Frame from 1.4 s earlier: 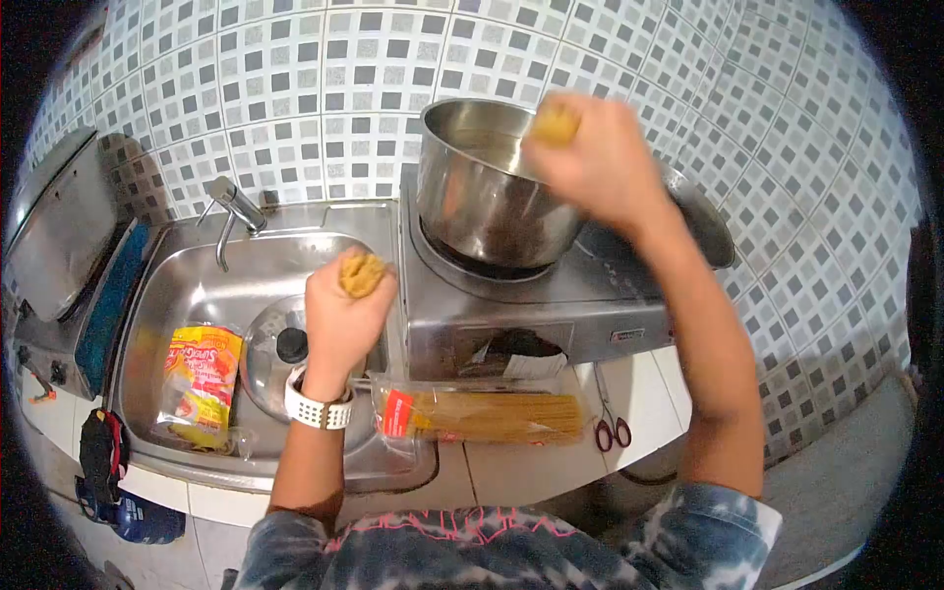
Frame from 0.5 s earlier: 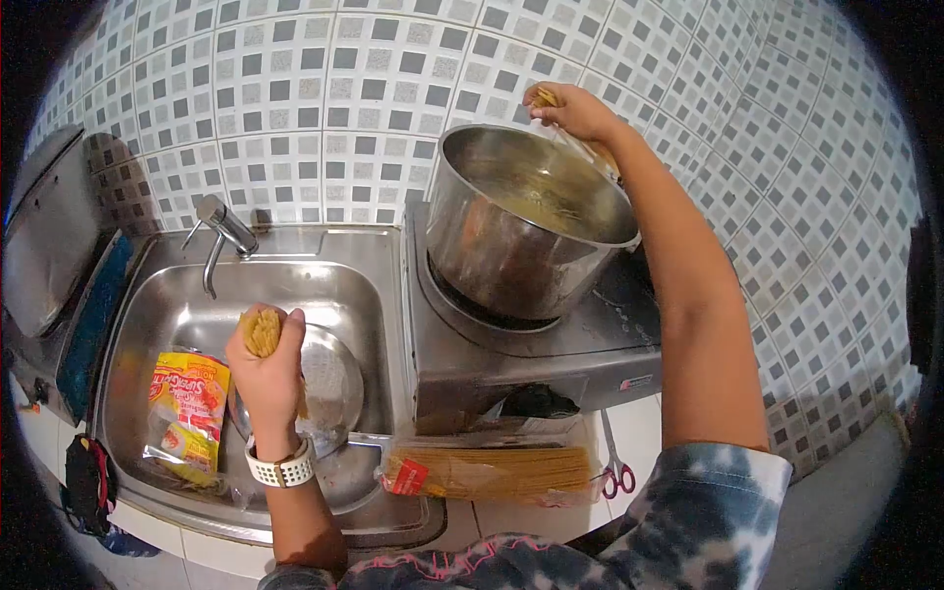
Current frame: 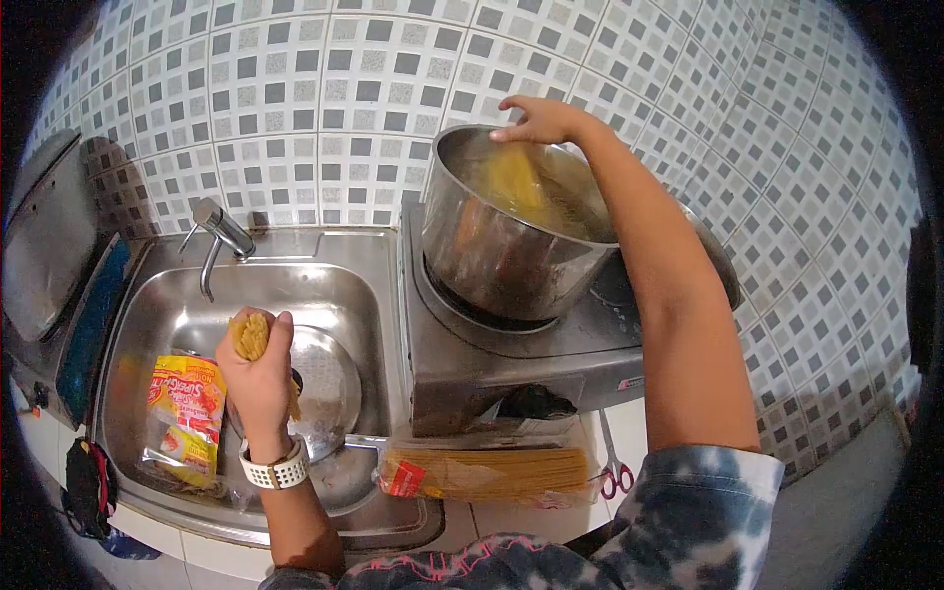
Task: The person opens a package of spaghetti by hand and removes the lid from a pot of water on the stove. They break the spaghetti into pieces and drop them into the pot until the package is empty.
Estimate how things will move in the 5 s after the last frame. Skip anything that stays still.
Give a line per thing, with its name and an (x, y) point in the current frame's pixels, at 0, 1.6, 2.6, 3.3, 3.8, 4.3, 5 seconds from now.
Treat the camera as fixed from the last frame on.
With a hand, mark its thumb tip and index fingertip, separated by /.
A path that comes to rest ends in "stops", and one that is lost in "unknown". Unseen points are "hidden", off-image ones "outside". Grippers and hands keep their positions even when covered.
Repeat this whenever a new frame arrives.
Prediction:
short bundle of broken spaghetti: (254, 338) (542, 161) (514, 129) (489, 166) hidden hidden hidden
few loose spaghetti strands: hidden hidden hidden hidden (439, 364) (439, 364) (482, 371)
left hand: (282, 314)/(275, 338) (618, 162)/(611, 147) (559, 119)/(550, 89) (519, 143)/(518, 137) (586, 147)/(544, 122) (489, 218)/(475, 180) (460, 432)/(465, 395)
right hand: (499, 135)/(503, 106) (598, 481)/(593, 480) (594, 477)/(589, 478) (594, 477)/(590, 477) (593, 476)/(589, 476) (600, 470)/(595, 470) (574, 440)/(566, 424)

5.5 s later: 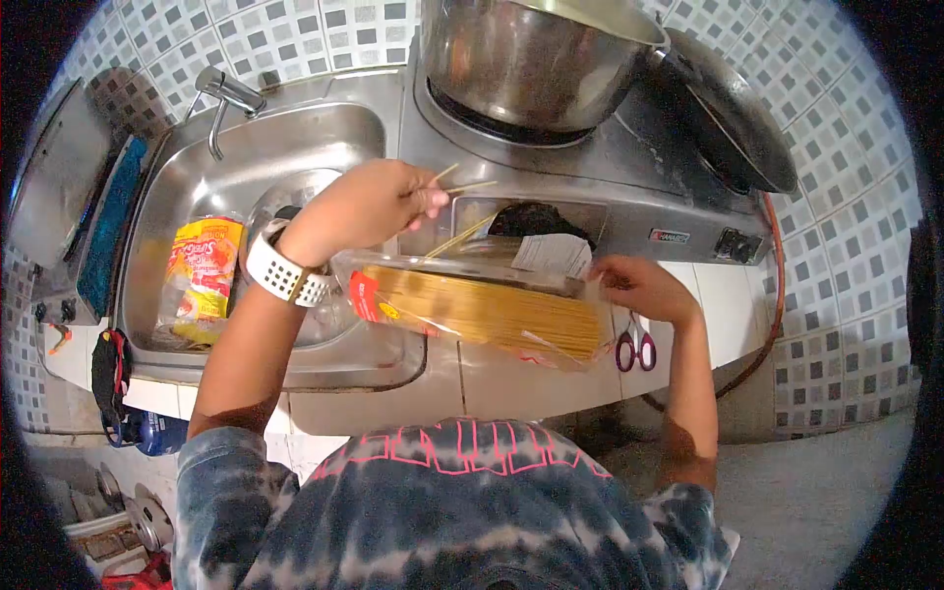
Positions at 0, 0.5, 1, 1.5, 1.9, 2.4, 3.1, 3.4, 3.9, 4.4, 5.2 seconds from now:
few loose spaghetti strands: (460, 236) (460, 236) (460, 236) (453, 240) (451, 250) (449, 251) (441, 144) outside hidden hidden hidden
few loose spaghetti strands: hidden hidden (324, 268) (324, 268) (324, 268) (308, 262) (280, 251) outside hidden hidden hidden
left hand: (446, 204)/(424, 217) outside outside (285, 246)/(288, 234) (350, 301)/(334, 281) (368, 288)/(365, 291) (278, 242)/(280, 237) outside outside (302, 228)/(304, 222) (338, 298)/(348, 292)
right hand: (604, 294)/(597, 277) outside (534, 70)/(524, 56) (458, 212)/(456, 207) (464, 242)/(461, 237) (457, 247)/(460, 241) (421, 162)/(428, 151) outside outside (580, 361)/(580, 287) (659, 383)/(679, 341)

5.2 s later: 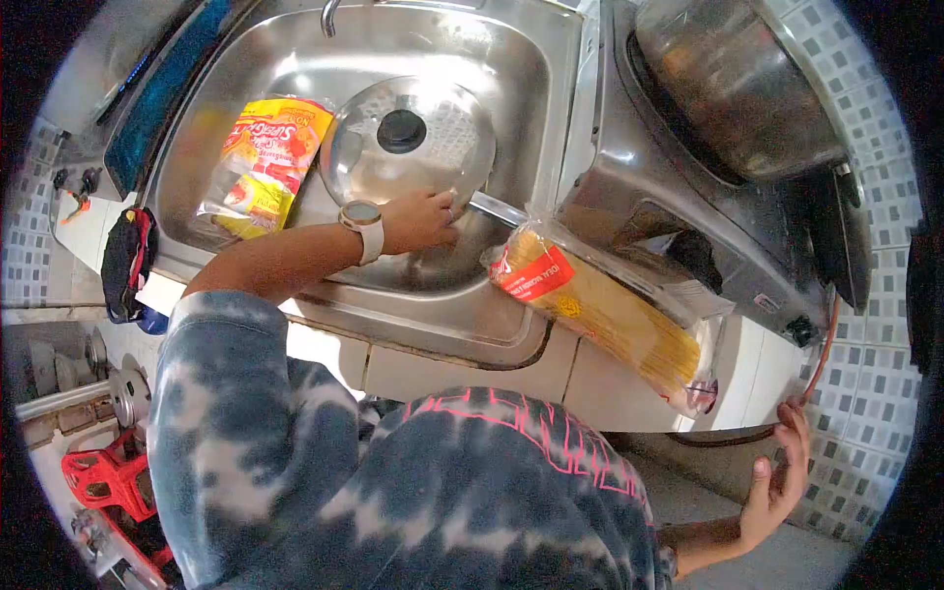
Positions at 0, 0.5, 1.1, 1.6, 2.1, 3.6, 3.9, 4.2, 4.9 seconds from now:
steel pot lid with black knob: (403, 134) (403, 134) (403, 134) (403, 134) (403, 134) (323, 124) (319, 131) (314, 131) (309, 133)
left hand: (437, 234)/(449, 231) (470, 238)/(492, 236) (448, 180)/(458, 171) unknown

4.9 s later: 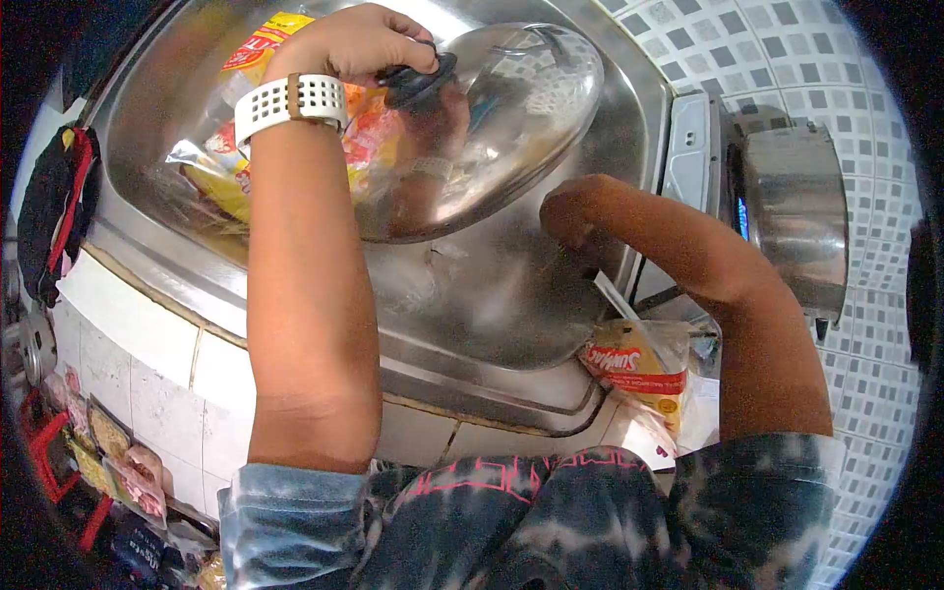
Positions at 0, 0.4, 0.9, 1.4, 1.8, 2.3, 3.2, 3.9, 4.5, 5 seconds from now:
steel pot lid with black knob: (450, 115) (516, 126) (808, 235) (736, 249) (794, 434) stops
bundle of dry spaghetti: hidden hidden hidden hidden hidden (604, 358) (761, 359) (726, 412) (764, 394) (744, 319)
left hand: (425, 67)/(423, 42) (431, 64)/(426, 45) (468, 101)/(468, 70) (493, 152)/(508, 125) (569, 168)/(580, 134) (701, 426)/(720, 409) (776, 392)/(782, 362) (879, 354)/(868, 351) (906, 368)/(896, 361) (782, 392)/(814, 393)

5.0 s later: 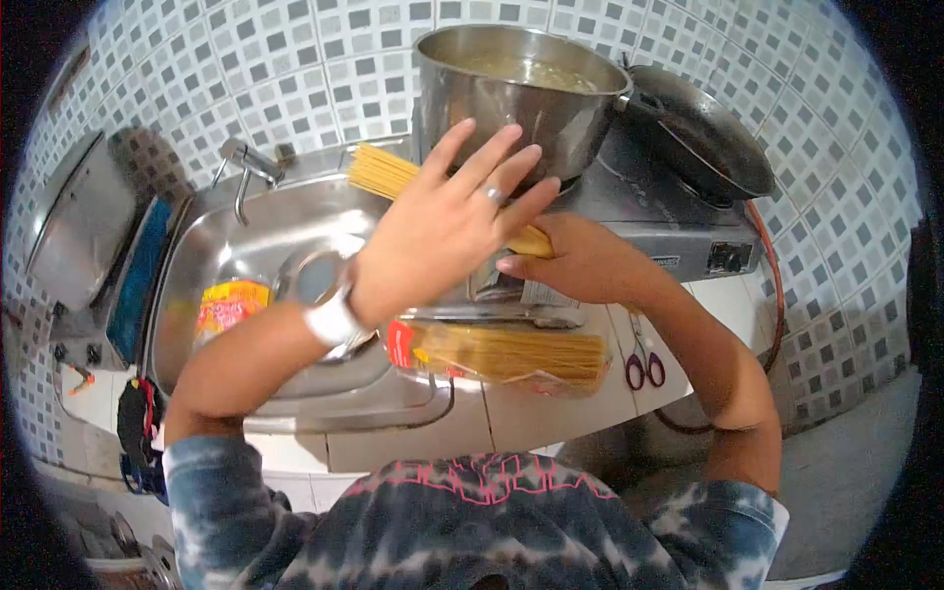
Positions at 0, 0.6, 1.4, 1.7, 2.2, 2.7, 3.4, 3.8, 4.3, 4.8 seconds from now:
bundle of dry spaghetti: (494, 221) (502, 264) (490, 282) outside (522, 43) (506, 63) hidden hidden hidden hidden
bundle of dry spaghetti: hidden hidden hidden hidden hidden hidden (480, 345) (468, 326) (466, 313) (496, 295)
left hand: (493, 234)/(527, 184) (486, 260)/(478, 244) (474, 275)/(461, 259) outside outside outside (430, 390)/(445, 375) (419, 388)/(435, 359) (414, 313)/(403, 294) (407, 296)/(397, 266)
right hand: (500, 269)/(510, 251) (511, 271)/(519, 263) (518, 283)/(528, 275) outside outside outside (507, 370)/(499, 328) (503, 347)/(506, 323) (507, 342)/(516, 317) (529, 320)/(537, 292)

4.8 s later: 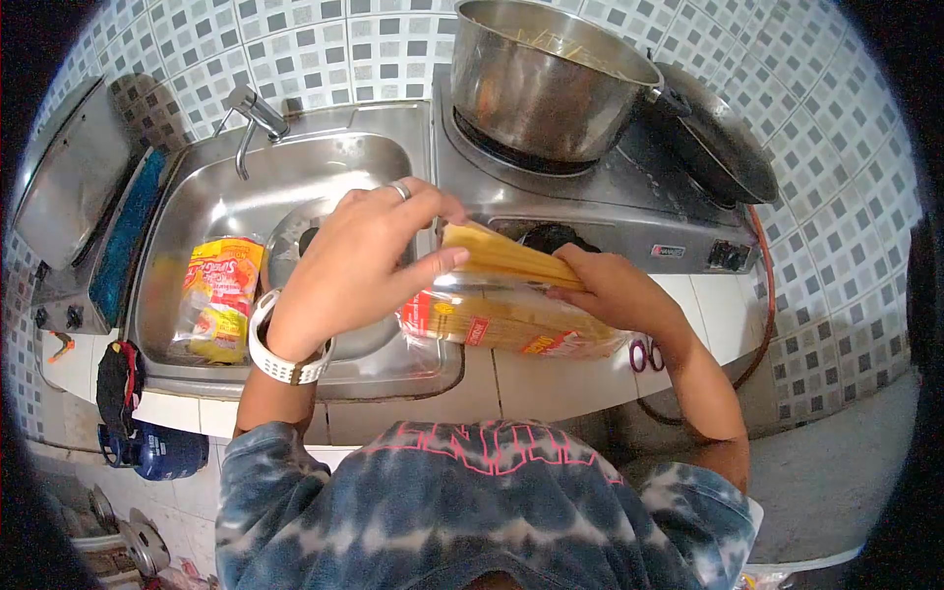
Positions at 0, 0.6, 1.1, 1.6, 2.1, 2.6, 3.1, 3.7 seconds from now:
bundle of dry spaghetti: (531, 263) (610, 172) (684, 175) (665, 128) (581, 109) (560, 188) (544, 319) (542, 344)
left hand: (449, 253)/(440, 220) (463, 224)/(450, 177) (494, 144)/(546, 149) (572, 214)/(584, 130) (579, 110)/(586, 97) (547, 182)/(544, 166) (523, 296)/(513, 289) (522, 331)/(517, 318)
right hand: (553, 292)/(561, 265) (590, 188)/(596, 192) (701, 128)/(699, 149) (646, 164)/(654, 153) (589, 137)/(591, 122) (579, 192)/(580, 188) (556, 321)/(563, 308) (556, 347)/(559, 334)

